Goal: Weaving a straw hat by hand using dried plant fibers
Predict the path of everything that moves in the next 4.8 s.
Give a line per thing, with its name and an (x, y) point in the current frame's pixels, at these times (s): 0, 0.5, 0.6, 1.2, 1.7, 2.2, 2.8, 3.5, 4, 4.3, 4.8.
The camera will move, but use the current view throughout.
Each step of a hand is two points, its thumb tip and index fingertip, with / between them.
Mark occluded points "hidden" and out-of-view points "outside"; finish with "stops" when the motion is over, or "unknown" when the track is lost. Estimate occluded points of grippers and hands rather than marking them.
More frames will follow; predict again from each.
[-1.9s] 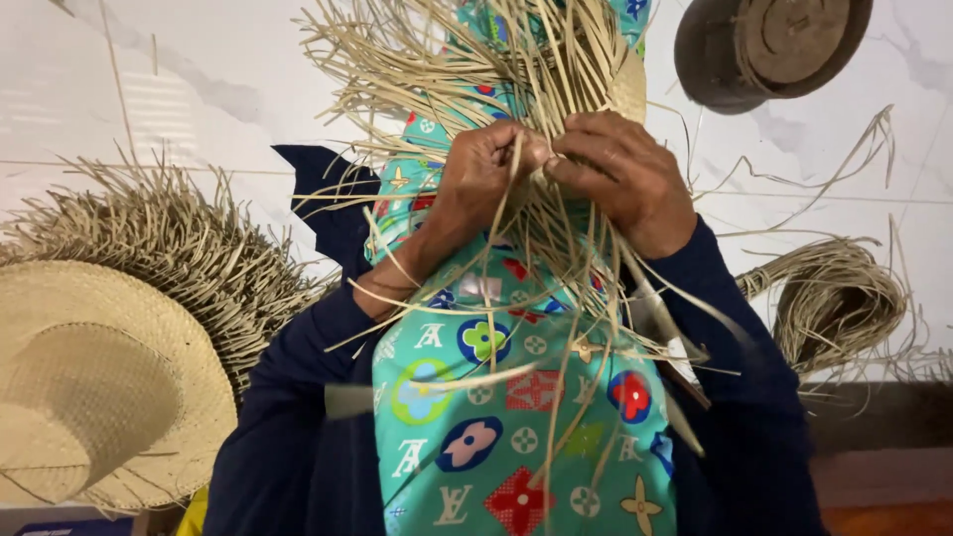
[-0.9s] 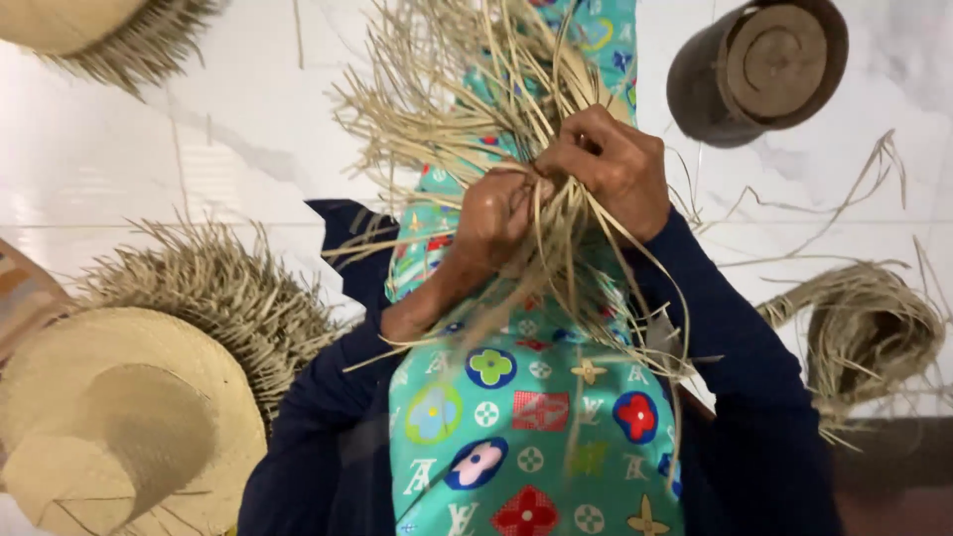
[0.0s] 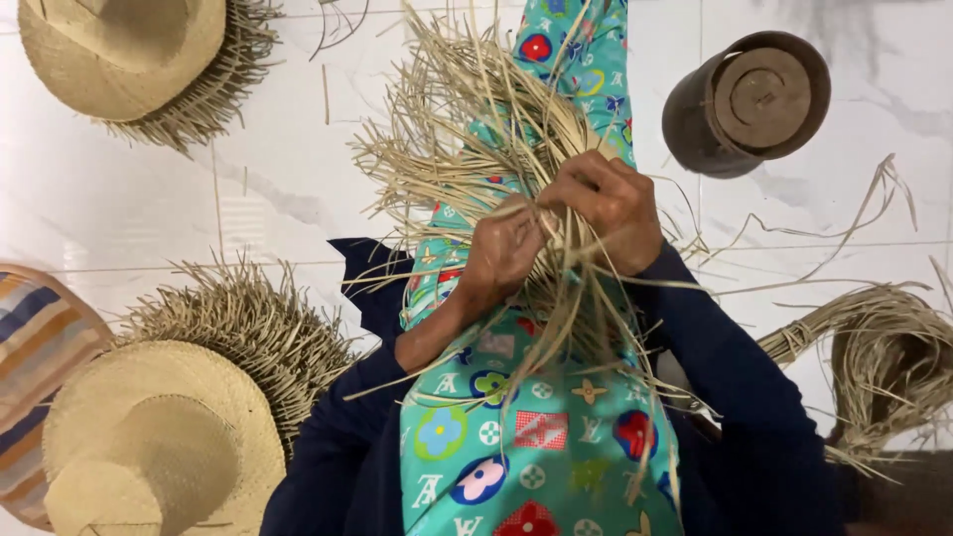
partly woven straw hat with loose fibers: (529, 161) (538, 161) (537, 167) (537, 175) (545, 179) (536, 173) (545, 177) stops
left hand: (556, 215)/(542, 239) (531, 203)/(536, 226) (538, 203)/(538, 225) (547, 225)/(558, 217) (554, 224)/(557, 225) (557, 228)/(556, 216) (560, 208)/(545, 232) (558, 217)/(560, 219) (567, 229)/(573, 204) (564, 227)/(565, 223) (567, 229)/(568, 209)
right hand: (534, 208)/(548, 197) (555, 226)/(551, 220) (552, 226)/(550, 220) (564, 210)/(556, 175) (559, 209)/(566, 213) (561, 222)/(560, 200) (564, 220)/(565, 223) (563, 205)/(576, 216) (562, 203)/(576, 203) (577, 204)/(578, 185) (566, 216)/(570, 218)

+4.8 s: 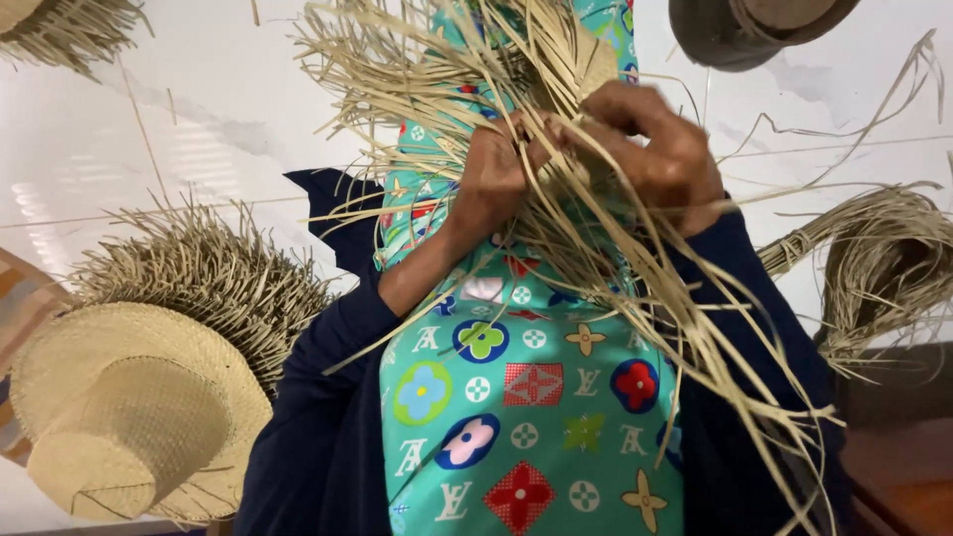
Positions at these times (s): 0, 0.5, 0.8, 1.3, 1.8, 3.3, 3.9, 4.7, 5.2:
partly woven straw hat with loose fibers: (539, 86) (528, 82) (539, 81) (541, 86) (534, 81) (540, 81) (542, 110) (548, 105) (543, 98)
left hand: (561, 152)/(563, 128) (549, 147)/(570, 128) (560, 148)/(561, 135) (549, 156)/(567, 123) (566, 141)/(567, 142) (576, 134)/(573, 134) (544, 84)/(553, 78) (555, 66)/(544, 105) (544, 100)/(579, 102)
right hand: (561, 137)/(565, 139) (565, 120)/(577, 121) (585, 135)/(591, 146) (583, 146)/(587, 130) (558, 102)/(570, 100) (583, 108)/(593, 105) (583, 211)/(599, 216) (580, 224)/(579, 229) (626, 100)/(598, 89)

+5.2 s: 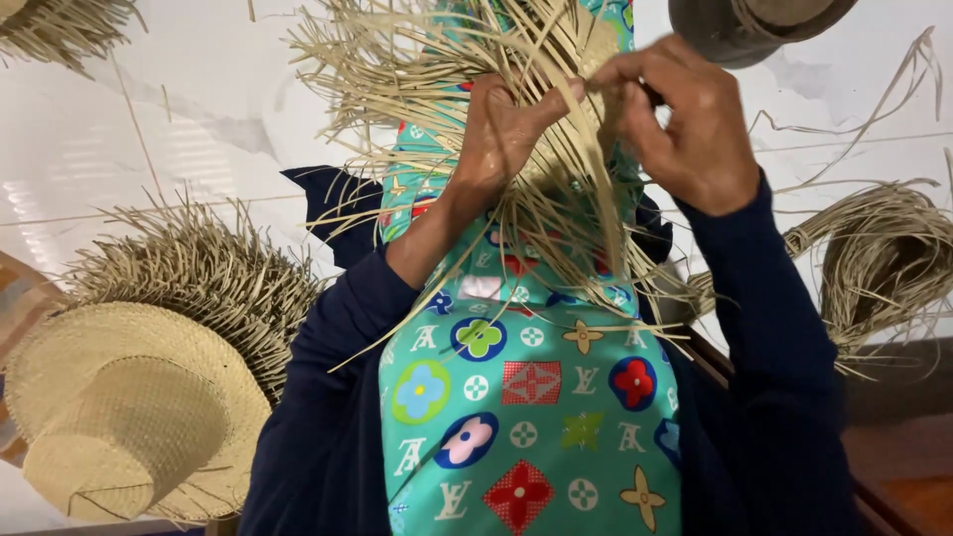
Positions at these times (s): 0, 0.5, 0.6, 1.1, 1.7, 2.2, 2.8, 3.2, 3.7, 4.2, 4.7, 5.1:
partly woven straw hat with loose fibers: (543, 92) (538, 86) (537, 85) (539, 84) (543, 90) (550, 85) (549, 81) (550, 78) (550, 82) (562, 86) stops
left hand: (545, 95)/(581, 96) (573, 95)/(569, 72) (574, 95)/(570, 70) (573, 96)/(569, 62) (575, 102)/(572, 95) (582, 99)/(560, 80) (582, 105)/(576, 73) (588, 103)/(585, 99) (590, 108)/(588, 106) (592, 104)/(580, 120) (586, 113)/(553, 124) (584, 110)/(551, 128)
right hand: (629, 94)/(600, 83) (608, 86)/(574, 53) (604, 84)/(574, 51) (593, 74)/(573, 51) (734, 40)/(735, 42) (878, 67)/(847, 75) (625, 95)/(603, 74) (609, 98)/(598, 66) (607, 98)/(605, 89) (508, 233)/(503, 224) (485, 231)/(491, 233) (480, 237)/(486, 238)

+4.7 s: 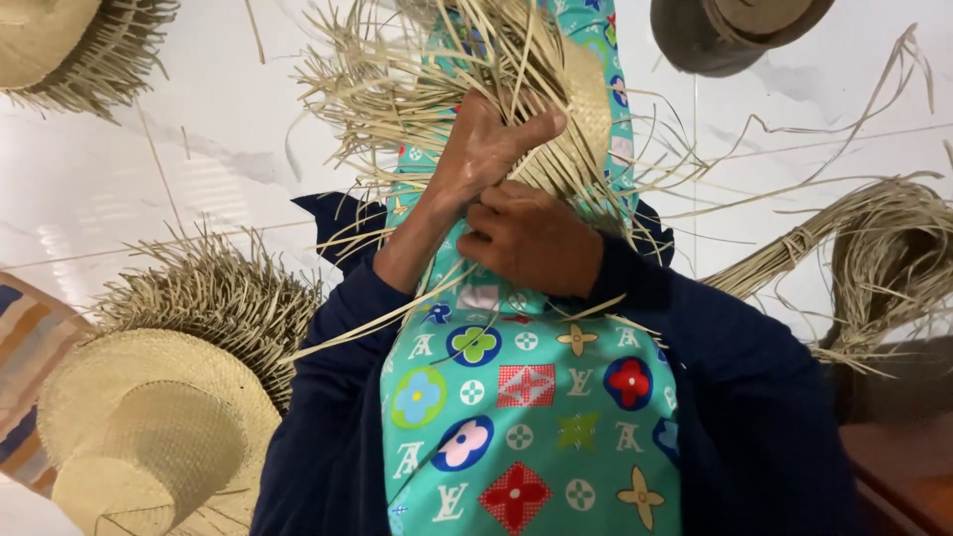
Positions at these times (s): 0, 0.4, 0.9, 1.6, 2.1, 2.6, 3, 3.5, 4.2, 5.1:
partly woven straw hat with loose fibers: (539, 97) (538, 100) (539, 112) (526, 116) (525, 116) (522, 112) (522, 108) (502, 96) (520, 115) (523, 116)
left hand: (561, 122)/(532, 135) (560, 119)/(531, 139) (541, 101)/(539, 106) (506, 181)/(504, 177) (503, 184)/(497, 176) (493, 190)/(496, 179) (488, 185)/(497, 176) (495, 170)/(494, 166) (490, 181)/(493, 172) (498, 158)/(498, 157)
right hand: (477, 241)/(481, 242) (473, 247)/(478, 248) (474, 258)/(474, 249) (448, 251)/(467, 260) (453, 267)/(467, 271) (457, 252)/(463, 255) (493, 230)/(477, 245) (522, 142)/(494, 29) (548, 19)/outside (568, 22)/(552, 9)

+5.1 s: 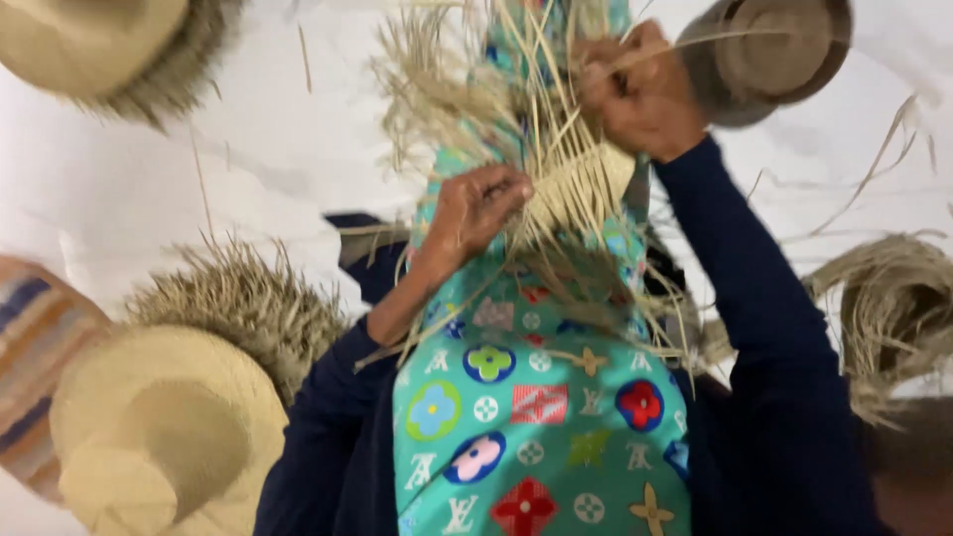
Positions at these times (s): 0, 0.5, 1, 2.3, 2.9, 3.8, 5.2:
partly woven straw hat with loose fibers: (551, 156) (550, 150) (552, 157) (550, 161) (532, 148) (546, 152) (547, 149)
right hand: (598, 76)/(583, 64) (623, 185)/(605, 162) (636, 162)/(605, 145) (607, 196)/(593, 170) (537, 192)/(534, 176) (543, 211)/(537, 213) (556, 215)/(555, 206)

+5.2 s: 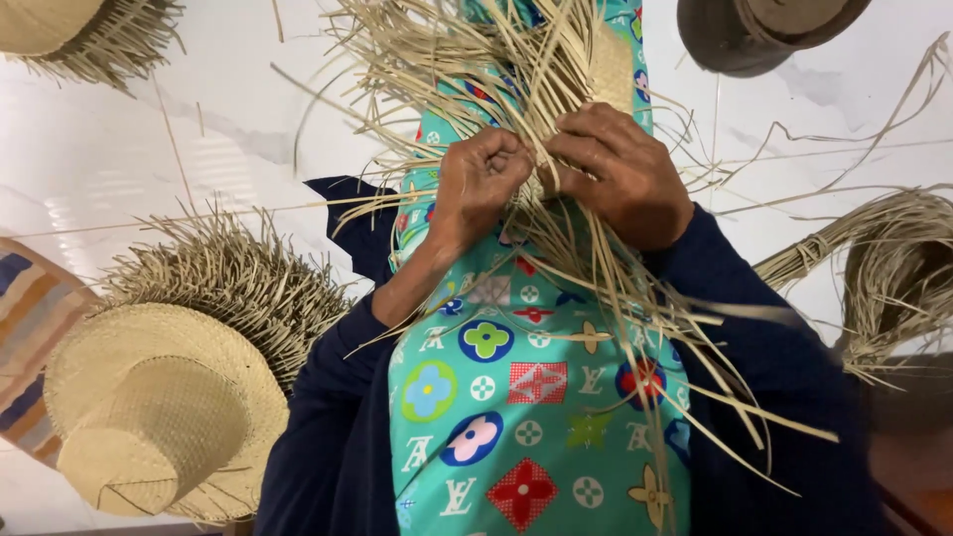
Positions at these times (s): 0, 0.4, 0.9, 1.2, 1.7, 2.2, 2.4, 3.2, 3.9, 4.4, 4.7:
partly woven straw hat with loose fibers: (543, 101) (534, 92) (541, 91) (537, 97) (540, 95) (538, 95) (543, 97) (549, 99) (543, 79) (553, 95) (545, 91)
left hand: (526, 162)/(524, 170) (534, 164)/(526, 159) (531, 165)/(517, 175) (538, 166)/(537, 164) (525, 166)/(522, 175) (529, 161)/(539, 152) (528, 150)/(528, 161) (536, 157)/(540, 159) (549, 156)/(542, 156) (552, 153)/(551, 156) (560, 158)/(564, 148)
right hand: (554, 174)/(553, 164) (530, 126)/(534, 120) (541, 158)/(544, 156) (537, 157)/(541, 139) (546, 170)/(539, 164) (540, 149)/(527, 142) (552, 150)/(550, 152) (561, 171)/(565, 135) (557, 143)/(560, 144) (563, 145)/(557, 143) (559, 141)/(565, 134)

